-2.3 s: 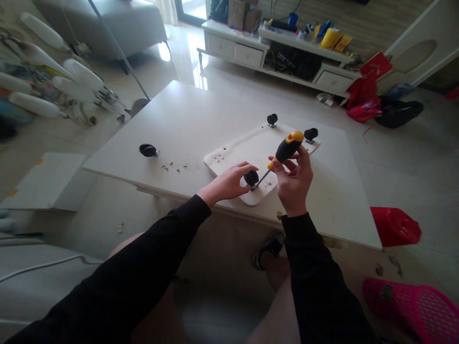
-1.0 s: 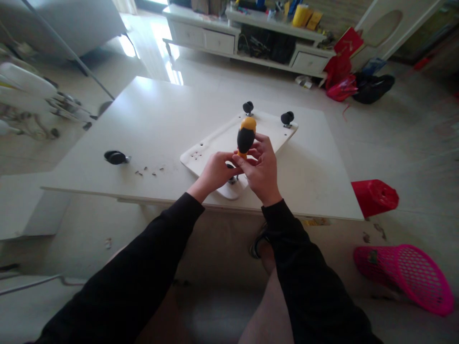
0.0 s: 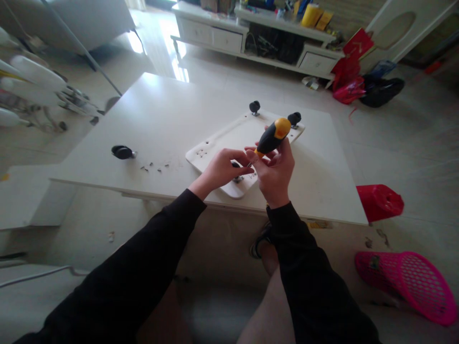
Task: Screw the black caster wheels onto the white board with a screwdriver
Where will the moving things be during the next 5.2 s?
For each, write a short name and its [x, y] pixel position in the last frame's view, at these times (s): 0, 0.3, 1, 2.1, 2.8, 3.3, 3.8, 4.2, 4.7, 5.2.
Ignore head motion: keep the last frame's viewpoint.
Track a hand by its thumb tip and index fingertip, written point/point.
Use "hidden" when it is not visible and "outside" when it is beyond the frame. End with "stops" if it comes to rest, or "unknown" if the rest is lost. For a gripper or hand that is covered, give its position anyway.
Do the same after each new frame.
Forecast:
black and yellow screwdriver: [268, 142] [263, 141] [259, 142] [249, 139] [260, 137] [256, 138] stops
right hand: [245, 151]/[263, 135] [245, 151]/[262, 135] [243, 151]/[261, 134] [243, 154]/[254, 134] [247, 152]/[263, 133] [247, 154]/[260, 135] [246, 154]/[259, 134] stops

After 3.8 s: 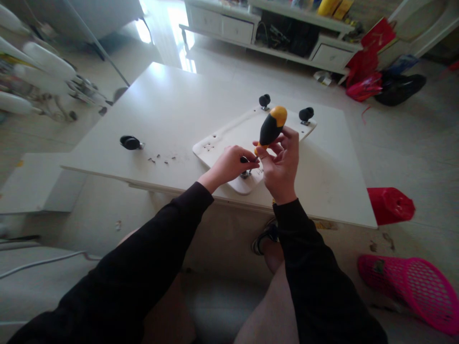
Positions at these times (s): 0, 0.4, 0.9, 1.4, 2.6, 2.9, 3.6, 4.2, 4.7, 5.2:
black and yellow screwdriver: [269, 132] [268, 131] [266, 130] [268, 131] [265, 130] [271, 133] [271, 134] [291, 135] [306, 134] [304, 134]
left hand: [260, 165]/[258, 166] [258, 165]/[256, 167] [259, 165]/[253, 169] [258, 166]/[253, 168] [260, 165]/[255, 166] [262, 164]/[256, 166] [260, 167]/[256, 167] [256, 170]/[259, 162] [247, 172]/[248, 177] [248, 172]/[247, 178]
right hand: [257, 148]/[273, 127] [258, 148]/[271, 127] [257, 147]/[267, 124] [251, 150]/[270, 125] [254, 149]/[268, 129] [249, 149]/[266, 133] [253, 148]/[274, 130] [268, 139]/[291, 128] [284, 135]/[306, 131] [282, 137]/[302, 132]

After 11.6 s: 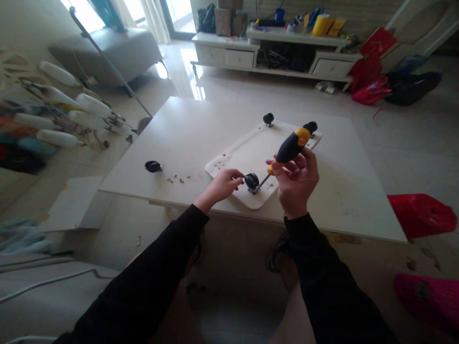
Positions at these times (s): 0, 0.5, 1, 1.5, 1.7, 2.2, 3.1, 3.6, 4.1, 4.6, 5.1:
black and yellow screwdriver: [285, 152] [262, 159] [256, 160] [255, 157] [251, 157] [252, 154] [251, 155] [253, 154] [244, 153] [256, 156] [252, 156]
black caster wheel: [252, 182] [254, 185] [252, 186] [252, 186] [251, 185] [246, 187] stops
left hand: [242, 179]/[245, 180] [246, 181]/[255, 172] [245, 184]/[259, 170] [244, 182]/[258, 175] [245, 181]/[258, 174] [254, 177]/[256, 179] [257, 181]/[252, 182] [255, 179]/[256, 179] [255, 177]/[248, 177] [256, 178]/[246, 183] [256, 177]/[255, 175]
right hand: [269, 162]/[290, 146] [249, 172]/[267, 151] [246, 172]/[258, 151] [245, 171]/[260, 149] [243, 171]/[252, 149] [245, 171]/[252, 153] [243, 171]/[254, 155] [243, 171]/[255, 155] [241, 171]/[255, 154] stops

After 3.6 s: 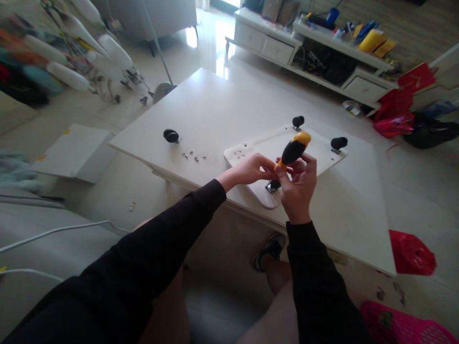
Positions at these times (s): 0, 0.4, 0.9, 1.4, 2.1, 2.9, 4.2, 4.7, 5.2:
black and yellow screwdriver: [291, 153] [281, 149] [293, 156] [289, 154] [293, 153] stops
left hand: [281, 179]/[280, 178] [280, 177]/[272, 175] [280, 178]/[269, 180] [280, 177]/[280, 175] [283, 179]/[279, 178] [276, 173]/[272, 177] [279, 177]/[278, 177] stops
right hand: [274, 167]/[292, 155] [272, 167]/[292, 154] [271, 168]/[292, 155] [269, 168]/[291, 155] [275, 167]/[300, 154] [269, 169]/[294, 155] [277, 167]/[298, 156] stops

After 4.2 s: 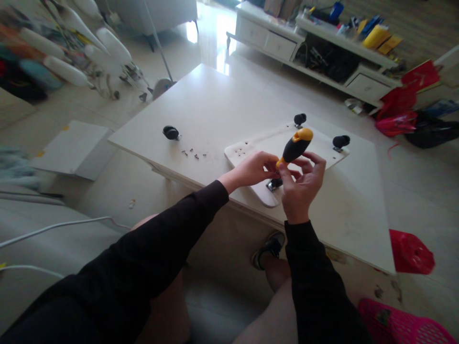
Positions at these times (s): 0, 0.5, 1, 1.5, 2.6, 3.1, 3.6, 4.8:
black and yellow screwdriver: [293, 150] [298, 151] [295, 150] [318, 156] [323, 161] stops
left hand: [280, 175]/[279, 175] [281, 177]/[279, 177] [281, 177]/[279, 177] [273, 178]/[271, 173] [264, 186]/[268, 186] [265, 186]/[267, 185] [265, 186]/[268, 185] [264, 180]/[266, 183]
right hand: [279, 165]/[301, 154] [282, 163]/[306, 152] [282, 164]/[302, 153] [291, 161]/[322, 157] [301, 160]/[332, 164] stops

